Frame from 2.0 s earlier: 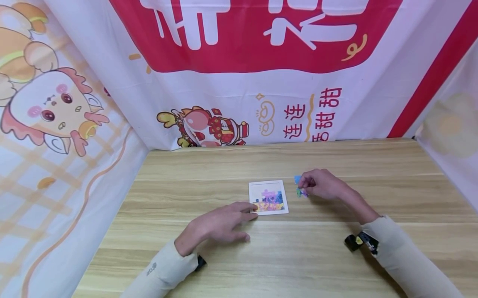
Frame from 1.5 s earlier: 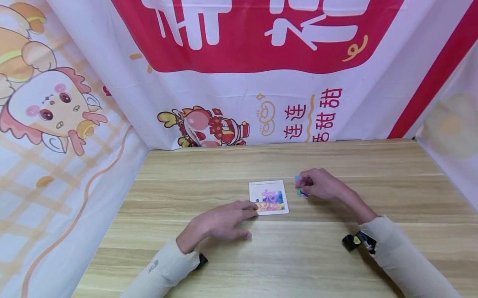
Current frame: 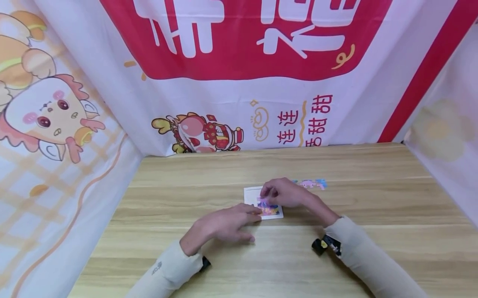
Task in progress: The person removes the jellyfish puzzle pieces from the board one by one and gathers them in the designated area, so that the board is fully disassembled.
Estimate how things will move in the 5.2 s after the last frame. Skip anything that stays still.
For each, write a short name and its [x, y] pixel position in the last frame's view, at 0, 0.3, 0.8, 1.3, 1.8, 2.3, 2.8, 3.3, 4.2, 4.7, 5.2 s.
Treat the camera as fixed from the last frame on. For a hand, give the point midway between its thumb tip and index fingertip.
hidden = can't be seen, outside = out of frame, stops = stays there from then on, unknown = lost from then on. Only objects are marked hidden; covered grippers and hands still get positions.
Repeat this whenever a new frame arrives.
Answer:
pink and purple puzzle piece: [264, 202] [263, 202] [262, 200] [263, 199] [266, 197] [278, 198] [293, 197] [301, 196] [310, 194] stops
right hand: [260, 200] [259, 202] [259, 199] [257, 196] [260, 193] [275, 191] [288, 190] [297, 189] [304, 188] [305, 188] [305, 192]

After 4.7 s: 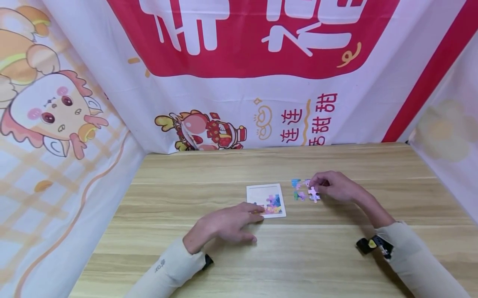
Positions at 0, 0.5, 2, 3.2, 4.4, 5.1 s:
right hand: [308, 188] [309, 192] [284, 193] [269, 200] [268, 199] [271, 193]

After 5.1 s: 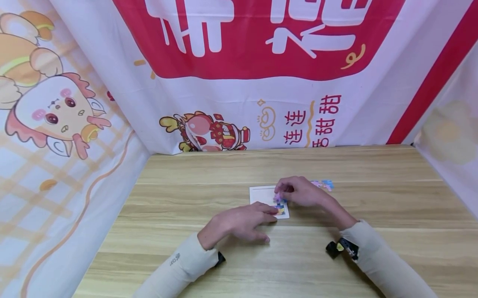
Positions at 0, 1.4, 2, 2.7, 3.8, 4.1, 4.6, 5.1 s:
blue and pink puzzle piece: [280, 197] [311, 195] [324, 194] [333, 195] [332, 197] [331, 197] [331, 198] hidden
right hand: [274, 194] [306, 192] [317, 191] [326, 192] [325, 195] [325, 196] [324, 196] [310, 196]

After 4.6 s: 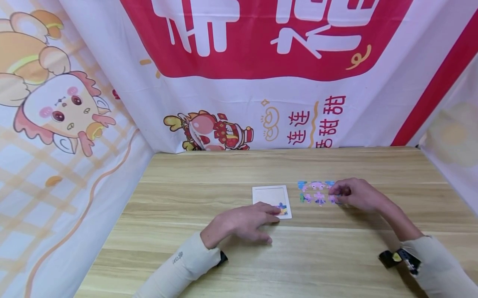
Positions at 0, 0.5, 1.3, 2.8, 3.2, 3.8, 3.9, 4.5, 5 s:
yellow corner puzzle piece with blue tab: hidden hidden [260, 210] [260, 211] [261, 210] [261, 210] [261, 210] [266, 210] [280, 212]
left hand: [272, 230] [269, 227] [250, 233] stops
right hand: [327, 197] [313, 196] [287, 200] [260, 211] [259, 209] [259, 209] [259, 208] [263, 205] [275, 206]

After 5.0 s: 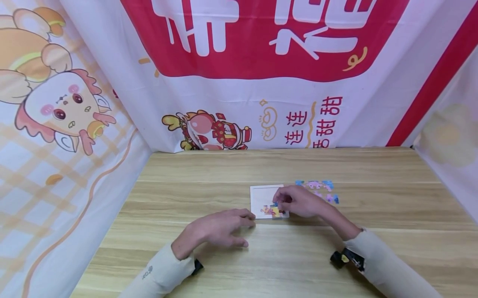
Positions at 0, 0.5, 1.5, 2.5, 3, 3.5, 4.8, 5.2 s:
yellow corner puzzle piece with blue tab: [277, 210] [285, 211] [305, 211] stops
right hand: [273, 204] [280, 205] [299, 205] [298, 202] [288, 201] [277, 203] [266, 209] [265, 209]

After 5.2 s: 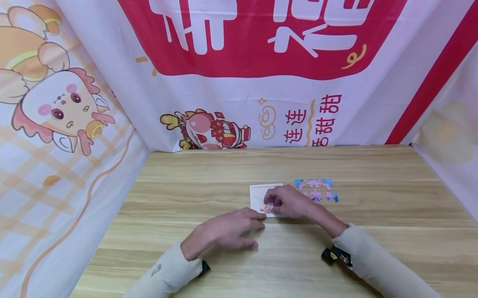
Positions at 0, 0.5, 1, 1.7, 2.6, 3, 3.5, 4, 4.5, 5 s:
orange and pink puzzle piece: [268, 208] [268, 207] [276, 206] [293, 207] [314, 209] [318, 210] stops
right hand: [265, 208] [267, 204] [274, 201] [289, 202] [310, 203] [315, 205] [315, 206] [315, 206] [308, 203] [295, 204]

